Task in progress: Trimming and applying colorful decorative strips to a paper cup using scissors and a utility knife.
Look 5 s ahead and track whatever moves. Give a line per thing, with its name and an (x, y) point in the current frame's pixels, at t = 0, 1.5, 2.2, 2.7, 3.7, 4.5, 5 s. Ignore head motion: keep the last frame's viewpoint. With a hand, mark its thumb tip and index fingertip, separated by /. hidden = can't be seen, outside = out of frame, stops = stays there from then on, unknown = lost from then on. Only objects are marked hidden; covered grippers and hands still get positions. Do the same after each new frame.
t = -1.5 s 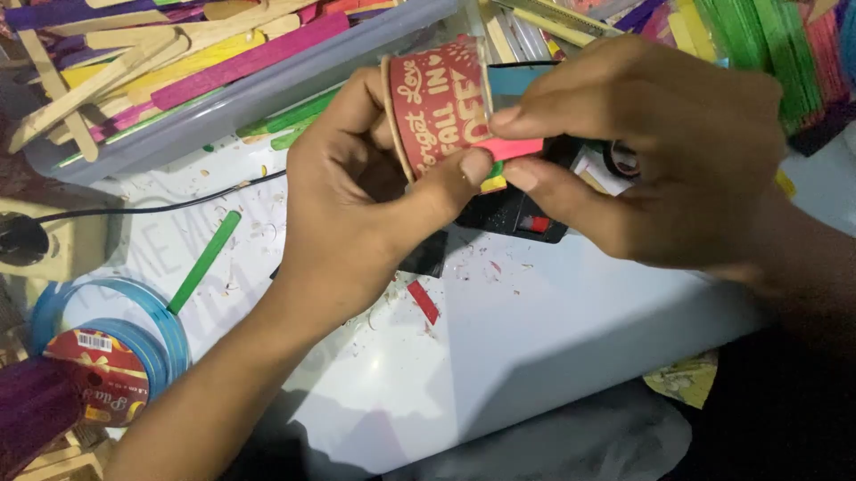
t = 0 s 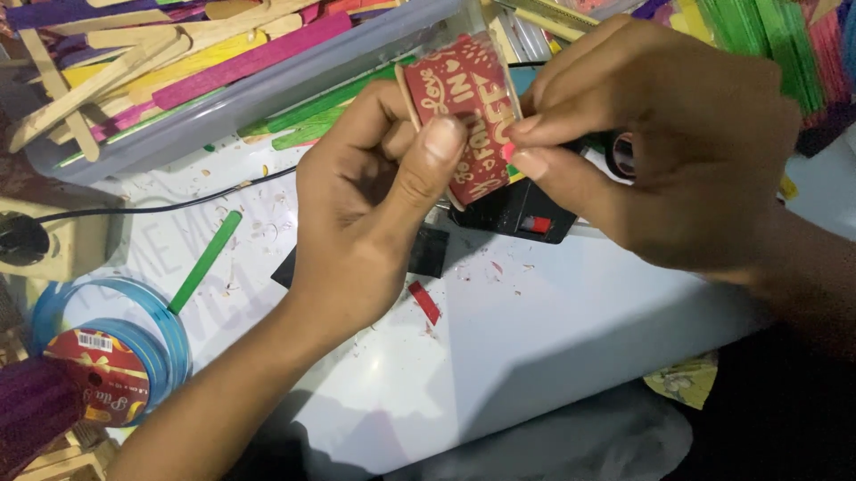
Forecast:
red printed paper cup: (457, 123) (481, 91) (467, 148) (460, 182) (464, 203) (464, 69) (334, 70)
pink craft stick piece: (508, 152) (572, 134) (557, 133) (503, 145) (464, 159) (549, 58) (407, 67)
black-handled scissors: (618, 151) hidden hidden hidden hidden hidden (616, 116)
left hand: (447, 132)/(468, 129) (476, 168)/(490, 90) (491, 147)/(446, 33) (450, 136)/(435, 114) (491, 164)/(487, 183) (375, 144)/(377, 115) (378, 84)/(364, 96)
right hand: (512, 137)/(537, 133) (550, 144)/(585, 25) (538, 144)/(551, 106) (530, 149)/(514, 122) (495, 220)/(494, 157) (573, 118)/(594, 79) (634, 75)/(617, 72)

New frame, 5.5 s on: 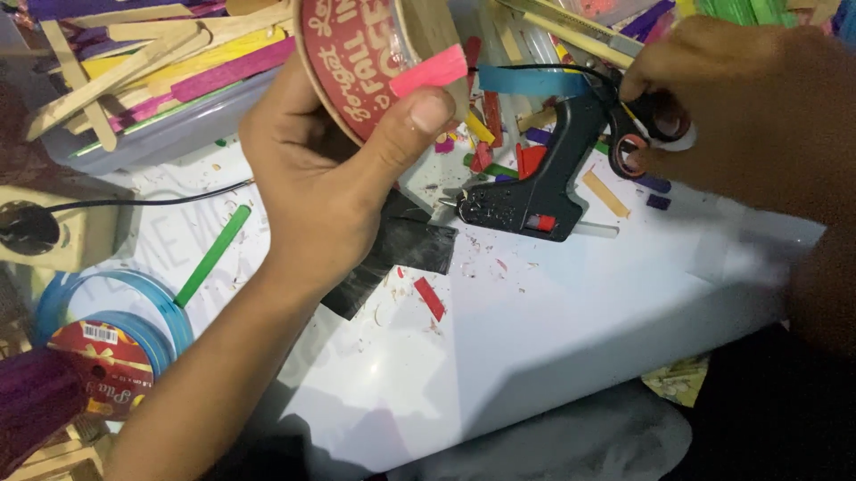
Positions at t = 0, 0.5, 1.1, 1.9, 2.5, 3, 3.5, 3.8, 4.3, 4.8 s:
red printed paper cup: (379, 60) (353, 49) (352, 47) (395, 63) (399, 74) (406, 83) (405, 82) (403, 80) (415, 93) (416, 95)
pink craft stick piece: (428, 71) (400, 24) (340, 8) (459, 106) (468, 132) (479, 164) (474, 152) (473, 147) (485, 179) (488, 192)
black-handled scissors: (621, 114) (682, 125) (625, 122) (527, 124) (526, 137) (531, 159) (526, 152) (528, 150) (532, 169) (535, 175)
left hand: (435, 99)/(402, 100) (397, 81)/(357, 74) (338, 63)/(342, 3) (444, 147)/(415, 126) (440, 159)/(430, 141) (454, 180)/(442, 164) (453, 174)/(439, 147) (450, 173)/(438, 150) (463, 185)/(454, 155) (462, 188)/(444, 161)
right hand: (637, 157)/(639, 94) (725, 177)/(711, 102) (668, 265)/(630, 46) (577, 200)/(545, 103) (572, 190)/(549, 125) (575, 204)/(551, 146) (601, 212)/(551, 151) (583, 208)/(552, 150) (571, 225)/(554, 163) (594, 205)/(562, 166)

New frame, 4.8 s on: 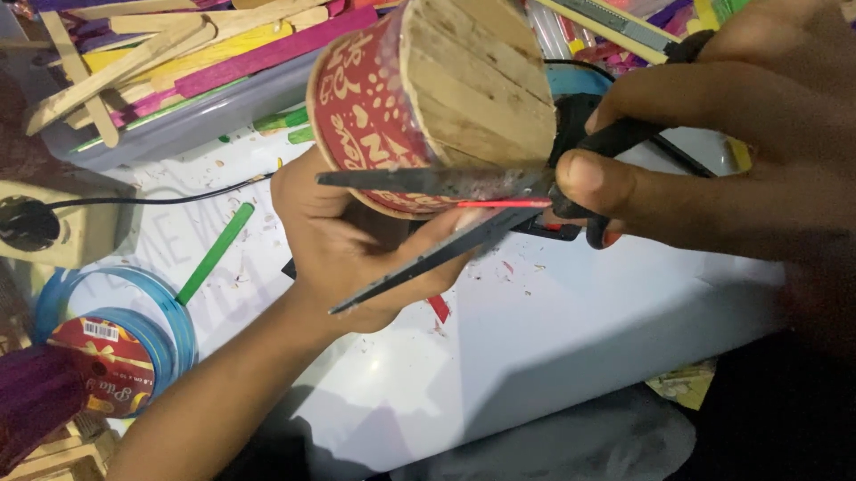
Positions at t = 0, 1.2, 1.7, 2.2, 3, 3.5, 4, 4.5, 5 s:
red printed paper cup: (431, 104) (427, 103) (428, 98) (424, 82) (430, 76) (434, 81) (398, 64) (367, 78) (465, 120)
pink craft stick piece: (503, 204) (504, 179) (475, 183) (467, 163) (470, 155) (466, 165) (407, 124) hidden hidden
black-handled scissors: (548, 184) (547, 172) (547, 162) (546, 157) hidden hidden (710, 81) (586, 74) (592, 67)
pale yellow utility knife: (609, 25) (609, 25) (609, 25) (609, 25) (609, 25) (609, 25) (609, 25) (609, 25) (643, 26)
left hand: (476, 200)/(458, 172) (469, 186)/(459, 177) (472, 190)/(464, 179) (456, 177)/(461, 151) (454, 166)/(456, 149) (472, 187)/(448, 171) (398, 161)/(394, 82) (386, 127)/(350, 2) (411, 109)/(481, 47)
right hand: (607, 216)/(578, 177) (594, 208)/(561, 153) (607, 211)/(586, 152) (557, 224)/(573, 159) unknown

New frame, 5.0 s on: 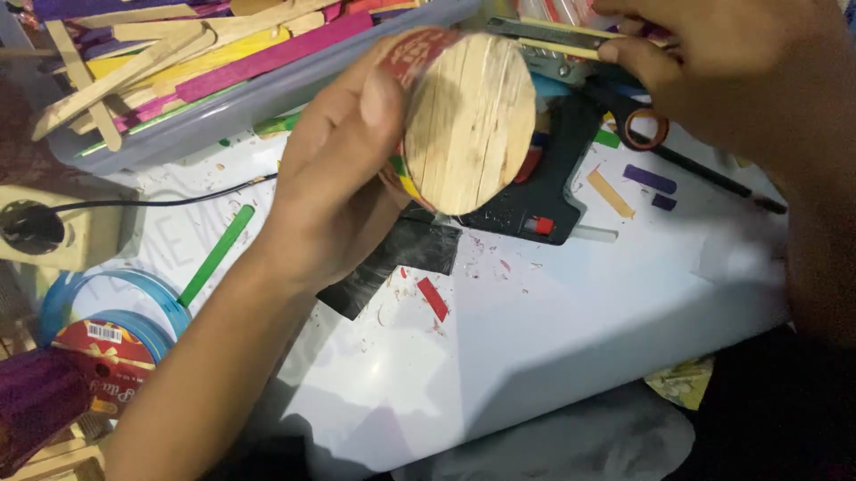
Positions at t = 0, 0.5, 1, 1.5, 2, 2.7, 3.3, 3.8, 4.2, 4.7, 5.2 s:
red printed paper cup: (455, 118) (474, 102) (418, 81) (413, 65) (413, 62) (439, 67) (480, 105) (498, 133) (506, 139) (516, 159) (505, 141)
pink craft stick piece: hidden (401, 134) (425, 120) (437, 66) (437, 56) (457, 116) (488, 148) (493, 179) (499, 193) (503, 220) (502, 210)
pale yellow utility knife: (636, 22) (669, 23) (706, 23) (620, 31) (573, 48) (604, 68) (603, 75) (574, 106) (563, 117) (617, 101) (569, 158)
left hand: (401, 106)/(470, 46) (442, 187)/(460, 33) (458, 150)/(429, 69) (455, 136)/(429, 65) (410, 122)/(427, 86) (447, 140)/(455, 105) (473, 156)/(489, 120) (480, 189)/(494, 97) (488, 198)/(511, 170) (483, 223)/(512, 186) (487, 213)/(500, 185)

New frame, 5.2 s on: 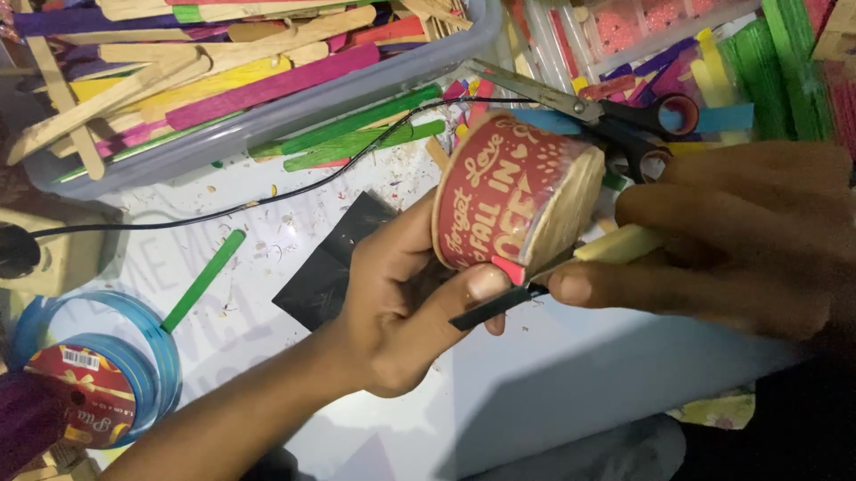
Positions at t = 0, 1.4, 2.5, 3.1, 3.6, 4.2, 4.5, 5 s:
red printed paper cup: (516, 198) (512, 195) (527, 218) (454, 158) (409, 112) (351, 112) (251, 84) (388, 97)
pink craft stick piece: (510, 270) (496, 269) hidden hidden (447, 155) (360, 194) (303, 146) (385, 153)
pale yellow utility knife: (595, 254) (592, 252) (616, 241) (668, 108) (682, 48) (647, 65) (605, 60) (660, 94)
left hand: (495, 277)/(508, 240) (485, 274)/(504, 224) (495, 293)/(515, 252) (474, 224)/(468, 160) (405, 163)/(425, 130) (407, 173)/(326, 100) (361, 105)/(229, 79) (412, 135)/(315, 52)
right hand: (639, 276)/(572, 274) (632, 263)/(563, 267) (673, 249)/(589, 250) (687, 123)/(661, 107) (685, 84)/(667, 24) (644, 80)/(627, 21) (628, 71)/(606, 32) (575, 149)/(483, 177)

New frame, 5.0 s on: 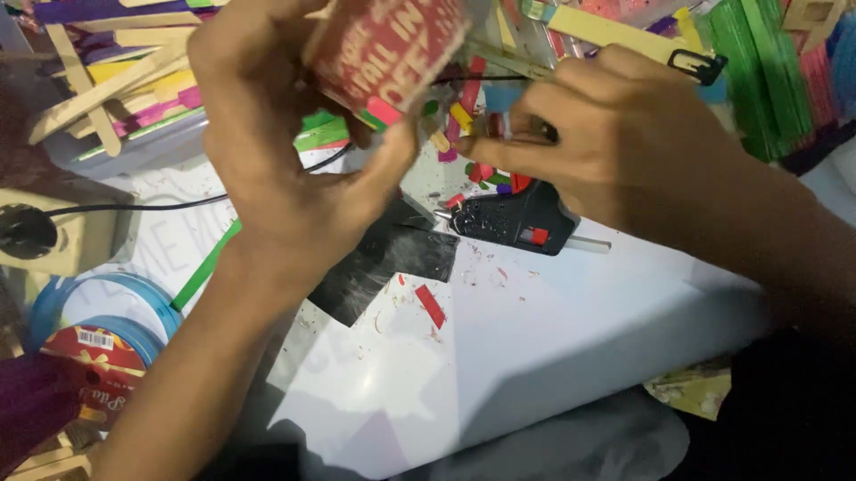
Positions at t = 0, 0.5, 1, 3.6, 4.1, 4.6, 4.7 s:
red printed paper cup: (385, 56) (369, 42) (365, 41) outside (185, 1) (376, 85) (338, 19)
left hand: (408, 97)/(318, 10) (357, 55)/(374, 35) (354, 56)/(358, 43) (42, 33)/outside (261, 45)/outside (435, 104)/(418, 135) (392, 68)/(387, 78)
right hand: (563, 117)/(476, 148) (545, 124)/(481, 129) (532, 96)/(502, 120) unknown

